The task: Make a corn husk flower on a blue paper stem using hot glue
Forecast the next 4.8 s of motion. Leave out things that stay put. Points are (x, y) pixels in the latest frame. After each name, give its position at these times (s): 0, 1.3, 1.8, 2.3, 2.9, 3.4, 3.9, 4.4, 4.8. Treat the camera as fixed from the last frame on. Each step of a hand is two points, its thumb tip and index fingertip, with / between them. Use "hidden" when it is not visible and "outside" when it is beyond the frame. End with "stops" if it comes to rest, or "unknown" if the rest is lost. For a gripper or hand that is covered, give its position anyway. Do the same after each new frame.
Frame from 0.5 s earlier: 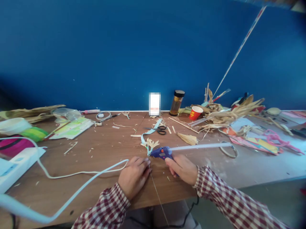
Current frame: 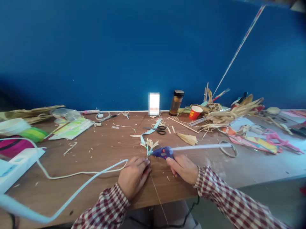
blue hot glue gun: (165, 153) (172, 150) (228, 144) (231, 147) (236, 151) stops
corn husk flower with blue paper stem: (149, 148) (150, 147) (150, 147) (150, 147) (151, 148) (151, 143) (152, 143) (150, 140) (149, 138)
left hand: (149, 169)/(151, 163) (149, 169)/(152, 163) (149, 168)/(152, 162) (150, 168)/(152, 163) (148, 148)/(147, 154) (149, 143)/(147, 146) (153, 146)/(150, 147) (152, 144)/(148, 145) (152, 142)/(149, 145)
right hand: (168, 157)/(173, 173) (175, 155)/(175, 168) (229, 150)/(230, 143) unknown

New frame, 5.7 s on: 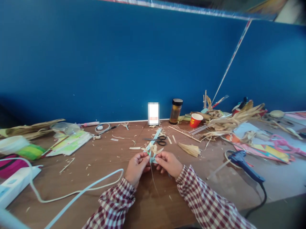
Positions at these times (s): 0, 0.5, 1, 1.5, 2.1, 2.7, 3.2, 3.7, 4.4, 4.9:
right hand: (155, 159)/(155, 161) (157, 157)/(157, 159) (160, 153)/(159, 156) (157, 155)/(153, 161) (158, 156)/(155, 161) (157, 159)/(156, 166) (157, 158)/(155, 164) (158, 157)/(157, 162) (156, 163)/(153, 165) (156, 163)/(152, 161)

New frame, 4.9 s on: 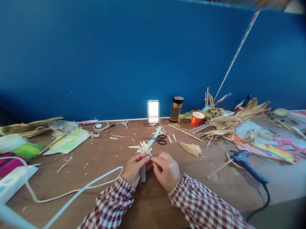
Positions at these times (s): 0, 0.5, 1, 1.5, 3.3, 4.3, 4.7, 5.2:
corn husk flower with blue paper stem: (146, 151) (152, 152) (156, 153) (157, 153) (157, 154) stops
left hand: (152, 157)/(149, 156) (156, 159)/(155, 158) (158, 162)/(160, 159) (156, 163)/(156, 163) (156, 163)/(156, 166) (158, 167)/(155, 169) (159, 168)/(157, 168) (159, 167)/(157, 167)
right hand: (156, 162)/(151, 160) (154, 155)/(154, 154) (154, 155)/(155, 160) unknown

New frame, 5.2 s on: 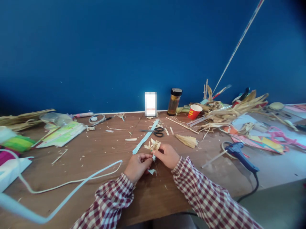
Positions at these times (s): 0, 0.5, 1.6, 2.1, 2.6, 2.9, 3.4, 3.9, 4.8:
corn husk flower with blue paper stem: (153, 148) (154, 149) (159, 142) (155, 144) (153, 146) (153, 144) (152, 145) (151, 146) (150, 147)
left hand: (156, 159)/(154, 158) (156, 159)/(153, 162) (151, 157)/(149, 147) (156, 154)/(155, 153) (157, 154)/(155, 159) (152, 149)/(154, 155) (155, 152)/(153, 156) (154, 152)/(150, 152) (151, 152)/(149, 153)
right hand: (153, 151)/(149, 152) (151, 152)/(151, 155) (156, 145)/(155, 146) (153, 146)/(151, 148) (151, 148)/(151, 153) (153, 146)/(152, 147) (153, 147)/(152, 150) (151, 151)/(152, 152) (150, 154)/(153, 156)

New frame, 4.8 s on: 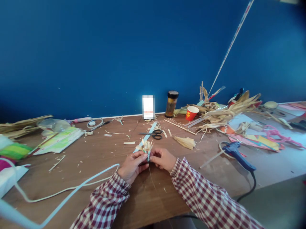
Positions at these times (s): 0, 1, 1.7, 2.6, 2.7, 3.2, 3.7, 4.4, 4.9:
left hand: (149, 155)/(147, 156) (150, 158)/(147, 157) (150, 154)/(149, 153) (153, 160)/(149, 158) (153, 161)/(149, 157) (150, 155)/(149, 155) (154, 161)/(153, 164) (154, 162)/(151, 166) (154, 159)/(151, 166)
right hand: (148, 157)/(151, 159) (148, 163)/(151, 164) (150, 156)/(153, 157) (150, 155)/(152, 158) (150, 156)/(150, 158) (151, 152)/(153, 155) (149, 156)/(149, 159) (151, 153)/(151, 154) (150, 153)/(150, 155)

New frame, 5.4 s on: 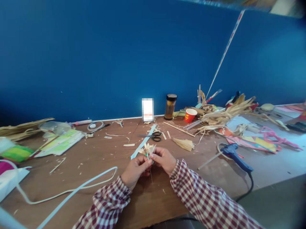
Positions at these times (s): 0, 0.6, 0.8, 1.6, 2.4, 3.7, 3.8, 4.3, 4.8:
corn husk flower with blue paper stem: (148, 152) (143, 152) (143, 152) (143, 152) (142, 151) (142, 150) (142, 150) (140, 148) (142, 149)
left hand: (153, 161)/(149, 166) (148, 158)/(148, 162) (149, 158)/(149, 163) (148, 158)/(147, 157) (147, 158)/(145, 157) (148, 156)/(145, 157) stops
right hand: (149, 155)/(149, 157) (149, 159)/(150, 162) (149, 161)/(150, 163) (148, 161)/(149, 162) (149, 159)/(149, 161) (145, 166)/(144, 167) (144, 169)/(143, 169) (163, 144)/(160, 143) (167, 139)/(166, 136)

